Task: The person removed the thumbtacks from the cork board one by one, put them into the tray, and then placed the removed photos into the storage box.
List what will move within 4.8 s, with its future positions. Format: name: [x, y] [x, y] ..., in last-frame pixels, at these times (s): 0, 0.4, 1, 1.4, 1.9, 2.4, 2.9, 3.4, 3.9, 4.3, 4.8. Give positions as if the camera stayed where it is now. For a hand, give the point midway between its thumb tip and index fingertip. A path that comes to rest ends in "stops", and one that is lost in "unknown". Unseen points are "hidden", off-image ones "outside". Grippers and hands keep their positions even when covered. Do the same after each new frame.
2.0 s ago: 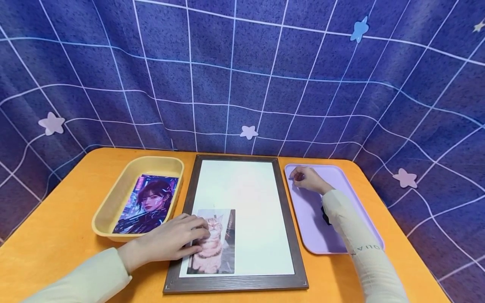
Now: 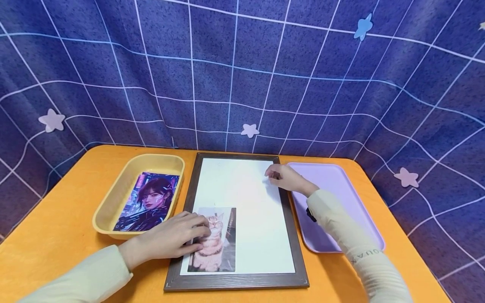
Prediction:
left hand: [202, 242] [202, 242] [202, 242] [202, 242] [202, 242] [202, 242] [202, 242] [200, 237] [191, 214] [174, 197] [145, 181]
right hand: [262, 178] [250, 186] [237, 201] [231, 206] [226, 209] stops

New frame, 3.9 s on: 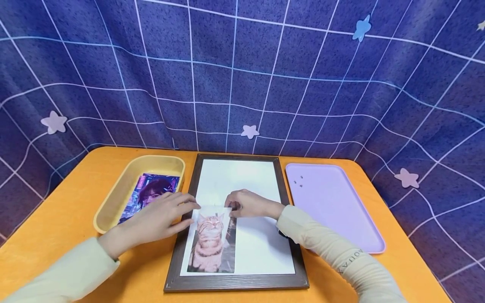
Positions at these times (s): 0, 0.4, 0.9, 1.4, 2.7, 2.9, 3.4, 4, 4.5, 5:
ginger cat photo: [213, 240] [214, 240] [213, 239] [214, 239] [215, 234] [215, 233] [215, 226] [216, 212] [211, 201] [193, 195]
left hand: [191, 215] [175, 197] [145, 182] [119, 177] [111, 187] stops
right hand: [223, 212] [223, 212] [224, 212] [224, 212] [224, 204] [224, 203] [224, 198] [228, 185] [222, 176] [206, 169]

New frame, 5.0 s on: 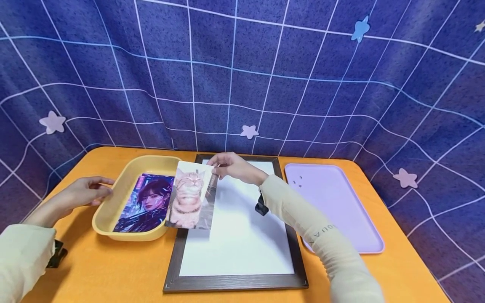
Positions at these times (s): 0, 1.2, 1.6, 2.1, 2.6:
ginger cat photo: [192, 195] [145, 189] [148, 197] stops
right hand: [205, 170] [164, 165] [159, 170] stops

